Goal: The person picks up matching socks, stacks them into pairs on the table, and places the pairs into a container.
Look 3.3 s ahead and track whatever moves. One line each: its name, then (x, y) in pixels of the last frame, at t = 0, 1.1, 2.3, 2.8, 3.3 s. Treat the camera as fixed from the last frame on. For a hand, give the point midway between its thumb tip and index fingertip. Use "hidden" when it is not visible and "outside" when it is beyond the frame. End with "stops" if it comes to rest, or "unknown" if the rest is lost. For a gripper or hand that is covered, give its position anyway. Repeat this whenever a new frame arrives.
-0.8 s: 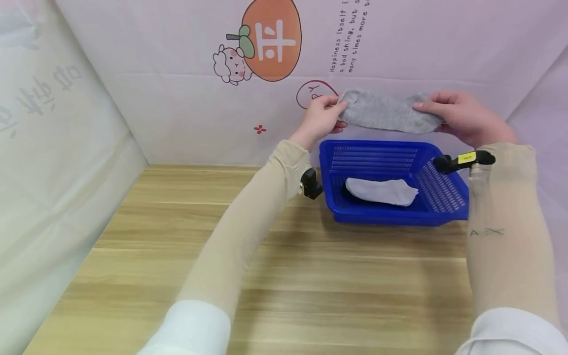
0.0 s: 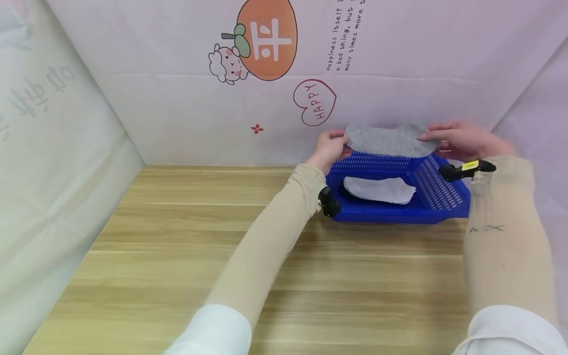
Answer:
pair of gray ankle socks: (391, 140) (386, 177) (387, 187) (380, 189) (380, 189)
left hand: (353, 136) (361, 164) (374, 176) unknown
right hand: (427, 132) (419, 171) (407, 168) (402, 180) (407, 184)

